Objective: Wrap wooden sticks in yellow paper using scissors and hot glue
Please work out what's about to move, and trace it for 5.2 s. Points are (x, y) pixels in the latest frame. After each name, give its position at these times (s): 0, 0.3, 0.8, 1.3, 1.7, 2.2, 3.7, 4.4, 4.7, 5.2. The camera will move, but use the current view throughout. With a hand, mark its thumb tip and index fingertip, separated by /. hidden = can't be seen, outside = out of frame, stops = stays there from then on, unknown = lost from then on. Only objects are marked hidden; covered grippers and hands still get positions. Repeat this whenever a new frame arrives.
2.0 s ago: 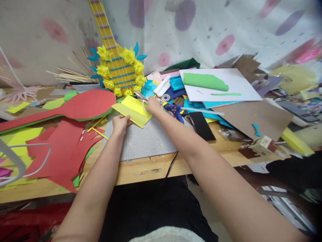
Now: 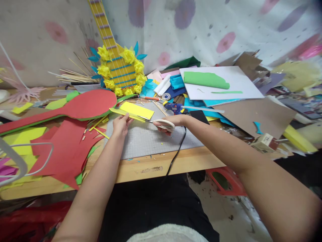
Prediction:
white-handled scissors: (157, 124) (157, 123) (157, 123) (153, 122) (154, 121) (152, 122) (150, 118) (151, 120) (150, 125) (147, 121)
right hand: (153, 127)/(160, 131) (154, 127)/(162, 130) (153, 125)/(161, 130) (148, 123)/(157, 130) (150, 125)/(158, 128) (147, 122)/(155, 130) (147, 118)/(154, 126) (149, 115)/(152, 130) (148, 119)/(152, 133) (145, 122)/(149, 130)

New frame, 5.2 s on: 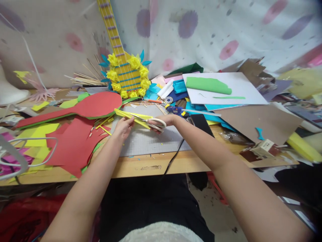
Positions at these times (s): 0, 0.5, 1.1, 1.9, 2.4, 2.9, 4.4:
white-handled scissors: (148, 122) (144, 119) (145, 119) (143, 119) (142, 118) (141, 117) (142, 110)
wooden stick with yellow paper strip: (132, 119) (132, 119) (135, 118) (135, 119) (137, 119) (136, 119) (136, 113)
left hand: (136, 117)/(132, 116) (136, 117)/(132, 115) (137, 117)/(133, 115) (139, 118)/(134, 115) (141, 118)/(135, 114) (140, 117)/(134, 117) (136, 111)/(135, 110)
right hand: (147, 122)/(151, 131) (144, 118)/(150, 126) (144, 120)/(151, 126) (141, 121)/(148, 126) (138, 119)/(143, 124) (138, 117)/(147, 123) (138, 119)/(144, 114)

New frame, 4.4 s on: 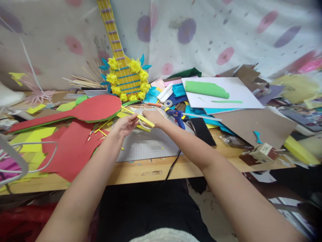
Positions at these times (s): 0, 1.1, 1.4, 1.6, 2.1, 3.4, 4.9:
white-handled scissors: (142, 114) (147, 111) (151, 112) stops
blue hot glue gun: (177, 115) (177, 115) (177, 115) (177, 115) (180, 107) (162, 123) (163, 124)
wooden stick with yellow paper strip: (137, 117) (132, 120) (127, 117) (129, 118) stops
left hand: (137, 114)/(136, 114) (137, 120)/(134, 119) (132, 117)/(127, 118) (133, 117)/(128, 118) (135, 118)/(131, 119) stops
right hand: (139, 123)/(144, 117) (149, 113)/(149, 108) (164, 124)/(164, 127) (177, 124)/(183, 127) (174, 112)/(175, 115) (160, 127)/(165, 133) (160, 129)/(166, 133)

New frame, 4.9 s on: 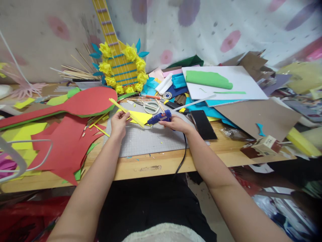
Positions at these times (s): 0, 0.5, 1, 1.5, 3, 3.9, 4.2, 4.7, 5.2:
blue hot glue gun: (161, 117) (160, 117) (158, 115) (157, 114) (162, 109) (165, 106) (165, 106) stops
wooden stick with yellow paper strip: (127, 113) (128, 113) (129, 114) (134, 116) (143, 124) (143, 130) stops
left hand: (131, 112)/(127, 112) (132, 112)/(128, 112) (134, 113)/(130, 113) (137, 115)/(135, 114) (146, 124)/(144, 122) (146, 129)/(146, 127) stops
right hand: (158, 123)/(165, 127) (157, 122)/(160, 124) (156, 121)/(159, 123) (155, 119)/(160, 122) (159, 115)/(162, 118) (162, 110)/(167, 117) (162, 111)/(167, 117) (161, 112)/(166, 117) (161, 114)/(164, 116)

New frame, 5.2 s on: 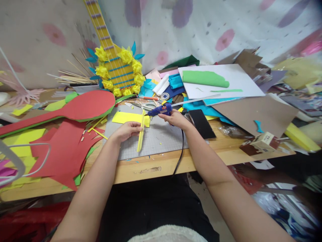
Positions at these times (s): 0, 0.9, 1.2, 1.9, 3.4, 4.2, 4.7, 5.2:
blue hot glue gun: (161, 110) (165, 107) (173, 106) stops
wooden stick with yellow paper strip: (141, 131) (141, 129) (130, 116) (127, 114) (126, 114) (127, 113) stops
left hand: (144, 130)/(144, 127) (142, 128)/(142, 125) (133, 116)/(131, 114) (129, 112)/(127, 112) (130, 112)/(127, 115) (132, 111)/(130, 113) (137, 114)/(131, 118) (139, 115)/(134, 118)
right hand: (158, 115)/(162, 118) (162, 112)/(165, 116) (169, 108)/(172, 109) (156, 123)/(160, 116) (143, 122)/(141, 117) (142, 123)/(142, 120) (139, 124)/(138, 125) (137, 122)/(140, 124)

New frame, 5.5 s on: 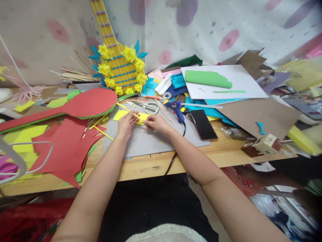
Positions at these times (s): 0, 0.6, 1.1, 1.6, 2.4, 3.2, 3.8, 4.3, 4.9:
white-handled scissors: (147, 106) (147, 106) (147, 106) (147, 106) (147, 106) (147, 106) (147, 106) (146, 105) (150, 114)
wooden stick with yellow paper strip: (132, 114) (136, 117) (136, 116) (136, 116) (136, 118) (135, 118) (134, 122) (123, 123) (124, 113)
left hand: (133, 109)/(135, 112) (137, 111)/(137, 112) (134, 111)/(134, 112) (134, 111)/(134, 111) (131, 110)/(132, 112) (132, 111)/(132, 114) (129, 111)/(125, 113) (127, 107)/(127, 107) (133, 105)/(132, 106)
right hand: (142, 122)/(146, 126) (138, 118)/(141, 126) (141, 118)/(144, 124) (143, 118)/(146, 127) (142, 120)/(143, 126) (142, 121)/(144, 126) (147, 113)/(144, 118) (147, 109)/(148, 107) (145, 118)/(151, 116)

